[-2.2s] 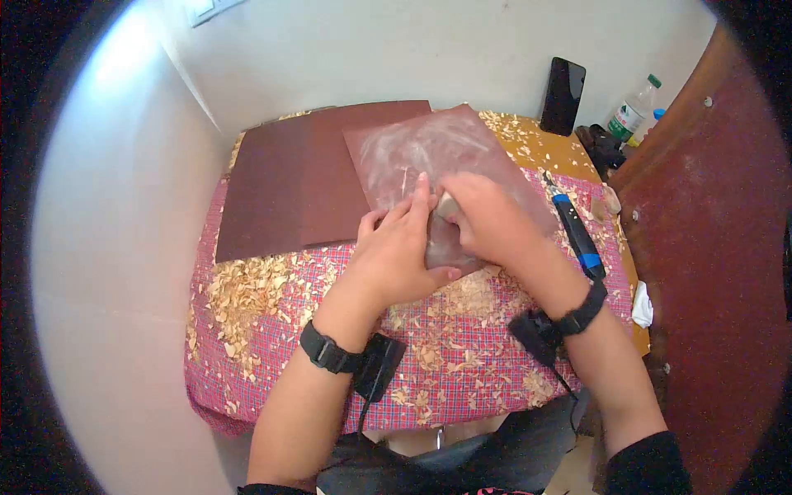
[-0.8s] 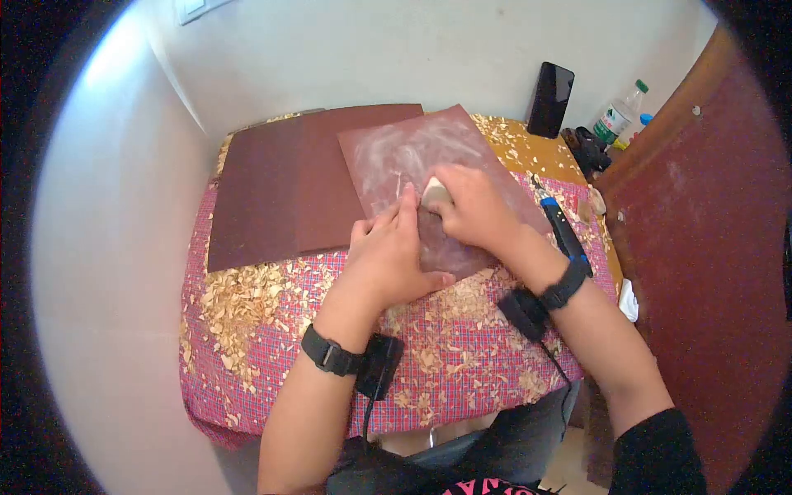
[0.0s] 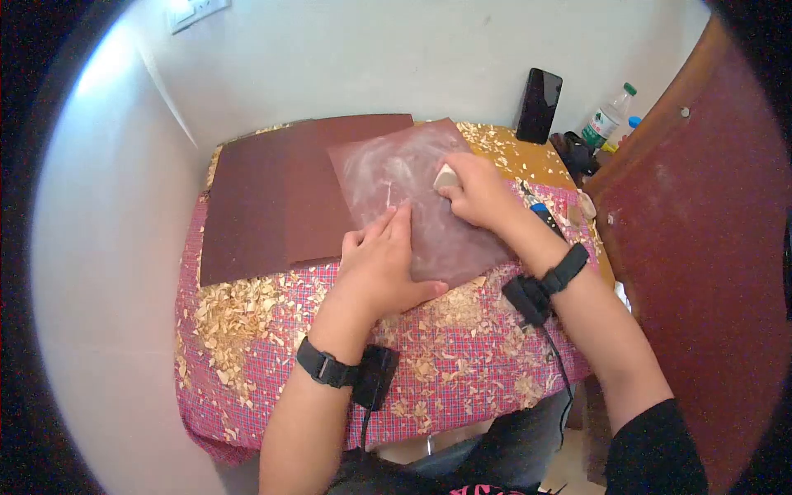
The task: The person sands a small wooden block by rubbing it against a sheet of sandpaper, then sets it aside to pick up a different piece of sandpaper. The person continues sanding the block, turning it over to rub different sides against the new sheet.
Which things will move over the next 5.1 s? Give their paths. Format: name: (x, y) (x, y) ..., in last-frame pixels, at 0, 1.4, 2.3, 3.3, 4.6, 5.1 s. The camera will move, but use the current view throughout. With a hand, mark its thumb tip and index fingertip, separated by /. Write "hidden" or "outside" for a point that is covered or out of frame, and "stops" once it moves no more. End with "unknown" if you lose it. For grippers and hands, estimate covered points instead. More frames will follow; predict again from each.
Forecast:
small pale wooden block: (447, 179) (548, 189) (527, 210) hidden (567, 199) (562, 203)
worn yellow-backed sandpaper sheet: (426, 198) (445, 210) (443, 252) (491, 267) (531, 153) (515, 160)
fresh red-brown sandpaper sheet: (316, 194) (316, 194) (316, 194) (316, 194) (316, 194) (374, 181)
left hand: (436, 290)/(401, 203) (369, 218)/(374, 200) (397, 270)/(378, 243) (444, 265)/(448, 241) (356, 182)/(316, 191) (329, 250)/(281, 244)
right hand: (443, 187)/(444, 171) (537, 180)/(542, 177) (515, 207)/(521, 200) (492, 249)/(501, 235) (554, 189)/(563, 171) (522, 219)/(529, 199)

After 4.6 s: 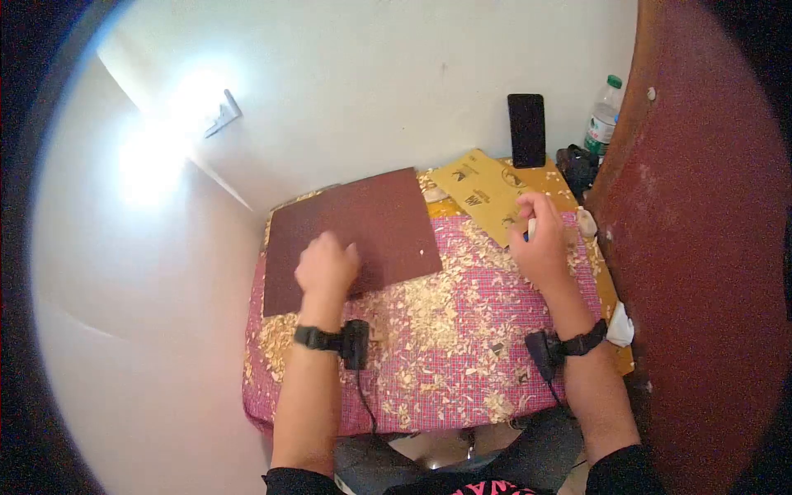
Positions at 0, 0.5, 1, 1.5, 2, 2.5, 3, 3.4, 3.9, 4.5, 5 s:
small pale wooden block: (531, 230) (521, 237) (509, 244) (497, 251) (457, 266) (443, 286) (434, 277) stops
worn yellow-backed sandpaper sheet: (488, 194) (488, 199) (430, 194) (421, 203) stops
fresh red-brown sandpaper sheet: (386, 229) (378, 235) (368, 244) (275, 235) (411, 291) (397, 257) stops
left hand: (355, 243)/(331, 251) (347, 291)/(315, 288) (333, 276)/(326, 276) (248, 333)/(232, 307) (378, 346)/(372, 318) (349, 321)/(320, 290) (441, 297)/(428, 252) (437, 306)/(419, 255) (434, 309)/(418, 249) (429, 303)/(421, 248) (431, 305)/(424, 252)
right hand: (516, 223)/(522, 204) (502, 252)/(511, 232) (507, 208)/(507, 192) (500, 246)/(489, 215) (465, 269)/(465, 231) (443, 290)/(446, 256) (449, 278)/(438, 244) (442, 283)/(429, 250) (443, 279)/(434, 241) (445, 276)/(438, 239) (444, 276)/(433, 246)

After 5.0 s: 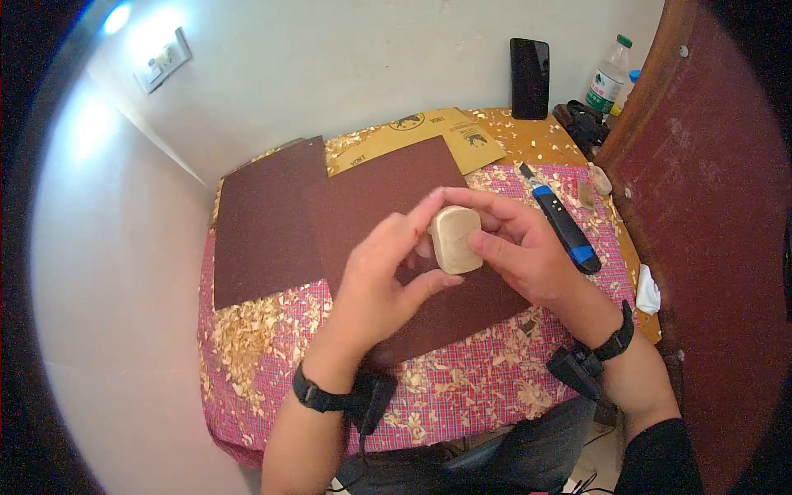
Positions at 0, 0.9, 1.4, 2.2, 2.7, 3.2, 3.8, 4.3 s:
small pale wooden block: (457, 240) (445, 231) (448, 237) (453, 226) (443, 257) (446, 242) (444, 263) (452, 243)
fresh red-brown sandpaper sheet: (400, 205) (434, 260) (435, 213) (438, 204) (435, 218) stops
left hand: (451, 277)/(441, 197) (371, 218)/(417, 205) (391, 235)/(441, 215) (404, 239)/(436, 227) (399, 240)/(436, 233) (432, 268)/(421, 230) (419, 255)/(426, 236) (447, 284)/(438, 249)
right hand: (472, 232)/(449, 191) (452, 245)/(443, 205) (433, 232)/(455, 217) (446, 214)/(464, 209) (434, 243)/(449, 231) (438, 230)/(451, 224) (443, 242)/(450, 240) (448, 221)/(458, 221)

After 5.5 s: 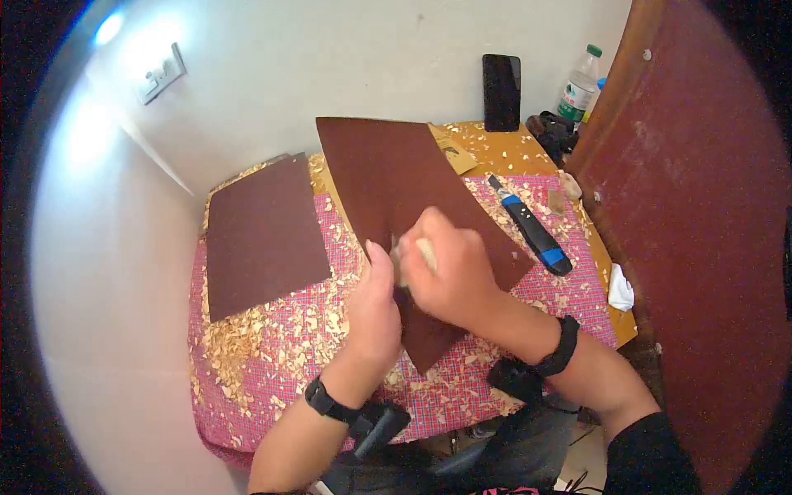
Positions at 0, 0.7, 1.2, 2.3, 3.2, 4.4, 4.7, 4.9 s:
small pale wooden block: (412, 259) (407, 261) (410, 260) (408, 238) (414, 225) (393, 267) (389, 284) (397, 259)
fresh red-brown sandpaper sheet: (410, 214) (412, 209) (415, 211) (416, 196) (408, 196) (395, 207) (394, 213) (393, 207)
left hand: (374, 243)/(395, 237) (369, 238)/(411, 234) (362, 238)/(405, 233) (368, 241)/(397, 260) (373, 239)/(393, 267) (342, 241)/(387, 232) (332, 236)/(378, 231) (342, 241)/(389, 232)
right hand: (403, 242)/(417, 237) (402, 242)/(417, 238) (402, 245)/(417, 239) (402, 224)/(419, 222) (414, 205)/(428, 205) (381, 253)/(395, 244) (379, 264)/(393, 256) (391, 241)/(406, 235)

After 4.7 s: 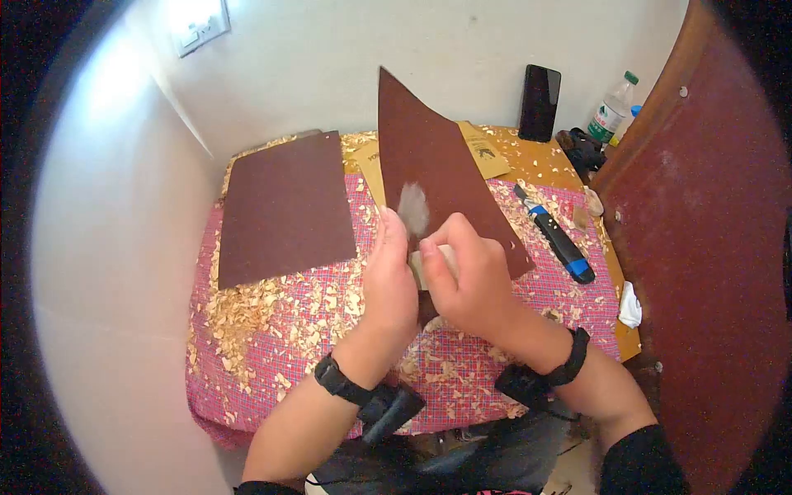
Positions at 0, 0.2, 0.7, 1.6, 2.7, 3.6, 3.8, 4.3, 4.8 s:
small pale wooden block: (431, 269) (441, 245) (425, 262) (436, 256) (424, 266) (413, 290) (420, 255) (448, 244) (458, 221)
fresh red-brown sandpaper sheet: (439, 200) (442, 194) (442, 197) (459, 196) (467, 215) (447, 216) (463, 203) (443, 201) (446, 182)
left hand: (373, 213)/(419, 216) (387, 219)/(432, 218) (378, 216)/(417, 211) (389, 215)/(423, 213) (387, 212)/(419, 208) (367, 201)/(402, 196) (383, 208)/(413, 198) (352, 188)/(396, 176) (446, 265)/(455, 222)
right hand: (424, 247)/(438, 241) (439, 226)/(452, 223) (422, 243)/(436, 236) (432, 239)/(445, 236) (419, 243)/(431, 241) (407, 268)/(422, 263) (420, 236)/(434, 232) (447, 221)/(457, 223) (452, 202)/(468, 201)

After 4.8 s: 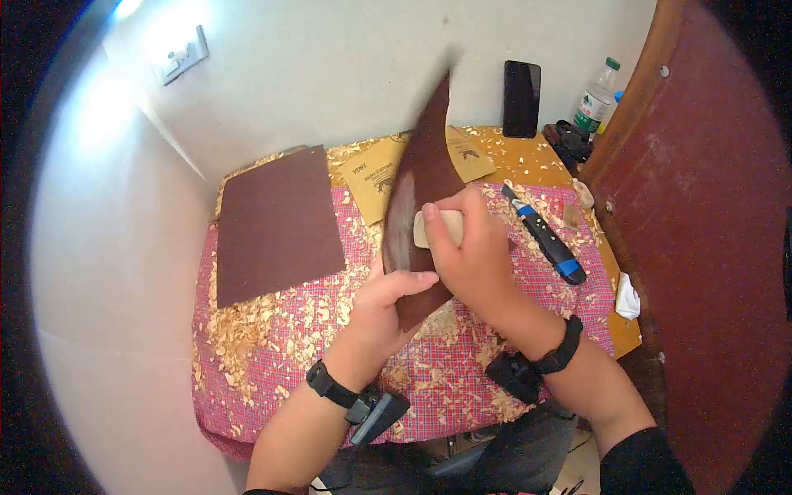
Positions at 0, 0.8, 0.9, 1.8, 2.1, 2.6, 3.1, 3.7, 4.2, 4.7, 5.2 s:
small pale wooden block: (437, 229) (414, 258) (420, 247) (428, 251) (431, 244) (432, 228) (430, 248) (437, 237) (443, 210) (417, 256) (427, 236)
fresh red-brown sandpaper sheet: (421, 192) (386, 181) (392, 177) (400, 177) (400, 174) (390, 185) (404, 174) (410, 175) (411, 194) (399, 188) (375, 183)
left hand: (425, 274)/(434, 231) (413, 296)/(415, 251) (422, 301)/(425, 255) (424, 294)/(427, 248) (423, 290)/(429, 264) (431, 306)/(438, 279) (424, 281)/(435, 255) (438, 307)/(438, 305) (428, 304)/(445, 267) (394, 281)/(416, 254) (413, 275)/(413, 254)
right hand: (429, 211)/(445, 209) (418, 230)/(426, 233) (422, 215)/(428, 220) (428, 225)/(434, 232) (434, 213)/(441, 224) (432, 201)/(439, 208) (434, 213)/(442, 220) (441, 210)/(447, 218) (447, 186)/(454, 196) (420, 228)/(429, 232) (432, 210)/(440, 215)

